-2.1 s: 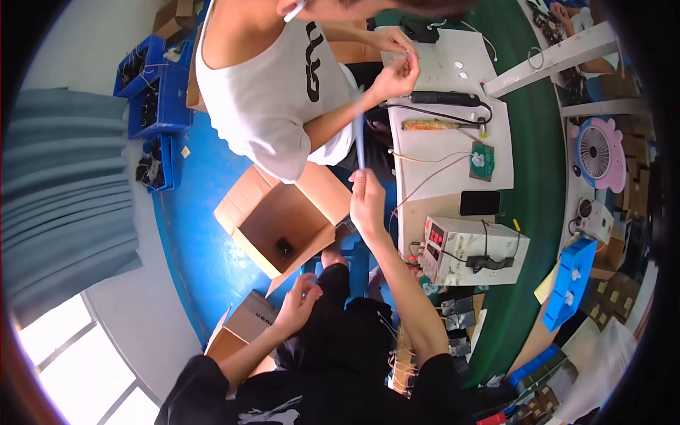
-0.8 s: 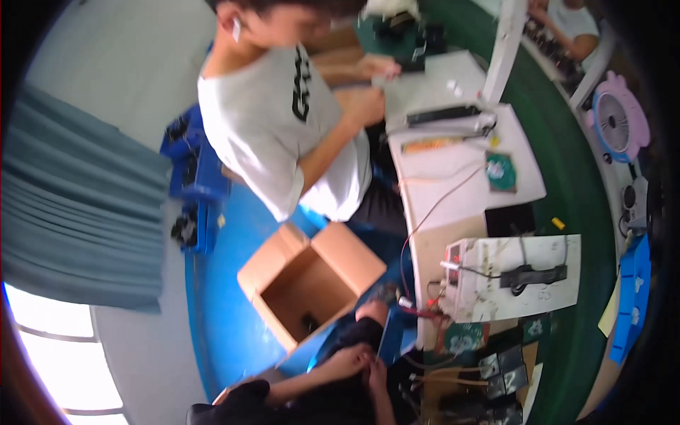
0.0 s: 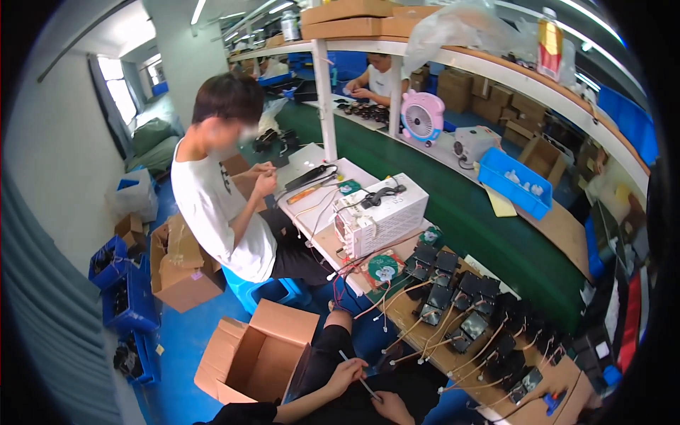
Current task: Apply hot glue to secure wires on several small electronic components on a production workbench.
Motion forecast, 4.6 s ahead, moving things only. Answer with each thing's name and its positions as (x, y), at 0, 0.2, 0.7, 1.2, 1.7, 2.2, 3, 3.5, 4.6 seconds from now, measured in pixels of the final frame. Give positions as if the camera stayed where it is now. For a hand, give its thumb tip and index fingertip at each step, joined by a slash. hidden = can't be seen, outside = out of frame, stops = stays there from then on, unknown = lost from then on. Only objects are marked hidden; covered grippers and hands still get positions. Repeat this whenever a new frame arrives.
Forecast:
translucent hot glue stick: (359, 376) (360, 378) (306, 382) (309, 412) outside (344, 385) (337, 386) (339, 403) (332, 394)
left hand: (361, 361)/(370, 367) (346, 359)/(358, 367) (316, 315)/(321, 309) (304, 313)/(321, 304) (308, 294)/(344, 281) (296, 285)/(331, 267) (310, 293)/(342, 280) (310, 285)/(342, 271) (318, 294)/(346, 282)
right hand: (374, 399)/(371, 396) (378, 383)/(375, 386) (342, 406)/(336, 399) (354, 421)/(348, 413) (346, 421)/(340, 416) (359, 413)/(353, 408) (365, 424)/(356, 420) (357, 412)/(350, 408) (351, 423)/(343, 422)

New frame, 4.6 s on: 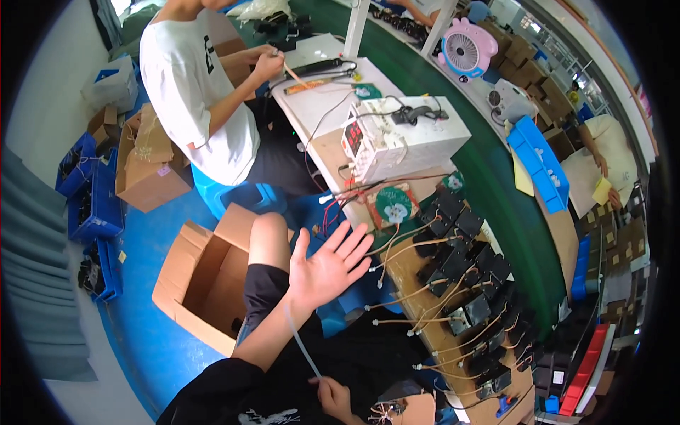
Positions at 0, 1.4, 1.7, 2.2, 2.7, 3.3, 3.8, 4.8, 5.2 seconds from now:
translucent hot glue stick: (300, 342) (287, 342) (283, 336) (276, 327) (331, 314) (352, 312) (388, 339) (346, 334) (353, 337)
left hand: (306, 223)/(349, 215) (294, 233)/(333, 224) (306, 231)/(342, 227) (307, 233)/(340, 228) (337, 255)/(380, 268) (287, 284)/(339, 317) (324, 324)/(364, 354) (330, 280)/(336, 328) (335, 278)/(338, 326)
right hand: (317, 382)/(309, 378) (315, 371)/(306, 367) (303, 367)/(293, 365) (291, 362)/(283, 359) (328, 356)/(315, 354) (377, 332)/(371, 326) (386, 366)/(375, 372) (335, 353)/(340, 356) (378, 343)/(381, 329)

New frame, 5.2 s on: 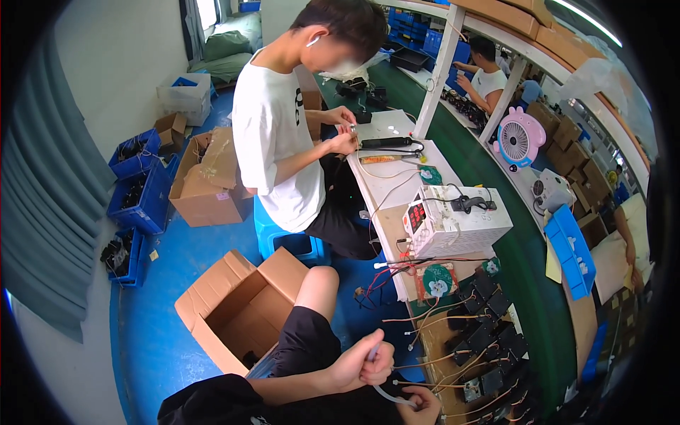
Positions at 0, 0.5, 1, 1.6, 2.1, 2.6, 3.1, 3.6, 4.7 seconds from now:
translucent hot glue stick: (378, 388) (360, 396) (365, 384) (421, 397) (413, 375) (413, 383) (380, 376) (395, 348) outside
left hand: (381, 333)/(373, 373) (384, 356)/(379, 386) (383, 374)/(384, 393) (407, 388)/(420, 392) (405, 390)/(421, 383) (407, 394)/(420, 390) (392, 375)/(403, 372) (382, 370)/(386, 387) outside
right hand: (395, 400)/(401, 389) (366, 424)/(361, 406) (363, 390)/(365, 379) (423, 397)/(427, 382) (414, 384)/(415, 372) (409, 382)/(412, 370) (370, 396)/(368, 387) (358, 419)/(350, 414) outside

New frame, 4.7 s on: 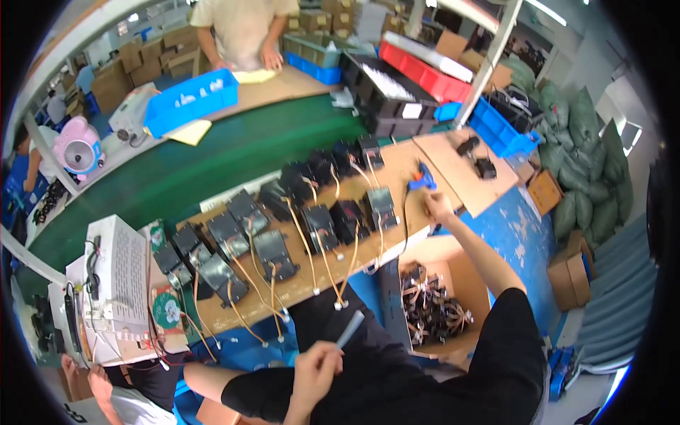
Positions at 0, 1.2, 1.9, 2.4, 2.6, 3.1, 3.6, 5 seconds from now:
translucent hot glue stick: (346, 335) (338, 307) (266, 328) (264, 341) (265, 344) (277, 363) (263, 373) (283, 325)
blue hot glue gun: (423, 180) (427, 172) (313, 250) (296, 280) (304, 286) (308, 299) (280, 300) (314, 246)
left hand: (336, 357)/(341, 354) (332, 333)/(339, 331) (266, 349)/(268, 336) (260, 361)/(259, 347) (257, 364)/(256, 348) (272, 375)/(280, 365) (263, 363)/(274, 357) (293, 351)/(303, 346)
right hand: (431, 190)/(426, 203) (431, 177)/(421, 181) (323, 266)/(309, 283) (303, 286)/(297, 318) (308, 292)/(301, 324) (308, 305)/(298, 334) (290, 306)/(280, 330) (319, 286)/(315, 261)

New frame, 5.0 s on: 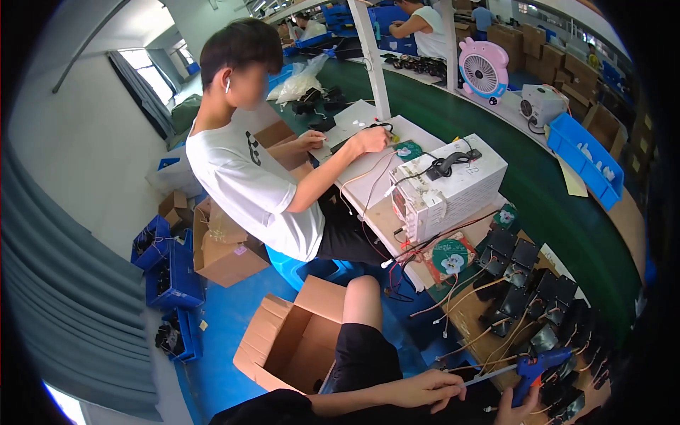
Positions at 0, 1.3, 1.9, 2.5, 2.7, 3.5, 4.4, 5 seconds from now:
translucent hot glue stick: (476, 379) hidden (558, 389) (603, 361) (608, 312) (607, 283) (604, 272) (605, 277)
blue hot glue gun: (538, 369) (551, 372) (551, 342) (564, 306) (546, 283) (550, 258) (534, 273) (536, 276)
left hand: (452, 395)/(455, 400) outside outside (411, 372)/(409, 366) (416, 374)/(415, 366) (460, 331)/(459, 336) (377, 323)/(379, 326) (380, 322)/(382, 326)
right hand: (504, 389)/(523, 375) (524, 375)/(528, 375) (534, 355)/(537, 349) (558, 328)/(556, 315) (546, 300)/(547, 284) (552, 277)/(544, 273) (536, 286)/(533, 289) (537, 291)/(535, 282)

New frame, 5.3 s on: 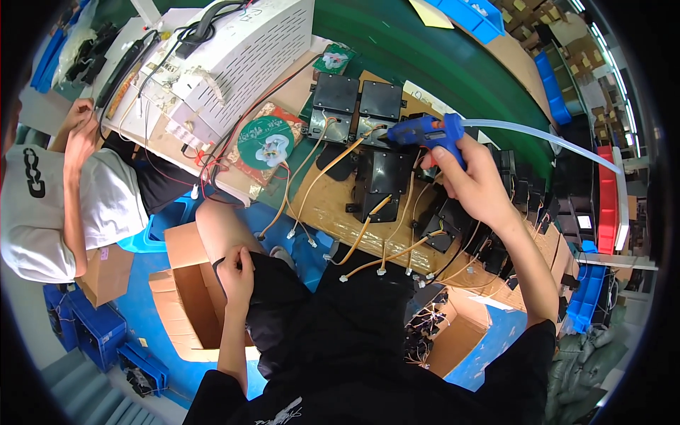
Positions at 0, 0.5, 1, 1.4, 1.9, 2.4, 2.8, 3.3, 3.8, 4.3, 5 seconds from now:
translucent hot glue stick: (546, 136) (565, 199) (565, 195) (560, 196) (559, 192) (560, 194) (561, 196) (542, 268) (501, 312) (495, 275) (498, 271)
blue hot glue gun: (428, 134) (465, 177) (469, 167) (461, 171) (458, 170) (460, 172) (461, 173) (456, 244) (424, 282) (412, 235) (417, 232)
left hand: (243, 250)/(249, 252) (232, 254)/(236, 255) (231, 254)/(237, 255) (231, 254)/(236, 256) (231, 254)/(236, 255) (231, 254)/(237, 256) (230, 254)/(237, 256) (230, 253)/(236, 256) (235, 250)/(238, 250) (271, 245)/(268, 244) (270, 246)/(268, 245)
right hand: (441, 156)/(431, 143) (476, 196)/(467, 191) (475, 187)/(469, 191) (467, 190)/(464, 195) (466, 189)/(464, 195) (467, 191)/(465, 193) (469, 194)/(466, 193) (460, 262)/(454, 245) (416, 297)/(420, 278) (406, 257)/(405, 246) (409, 253)/(409, 237)

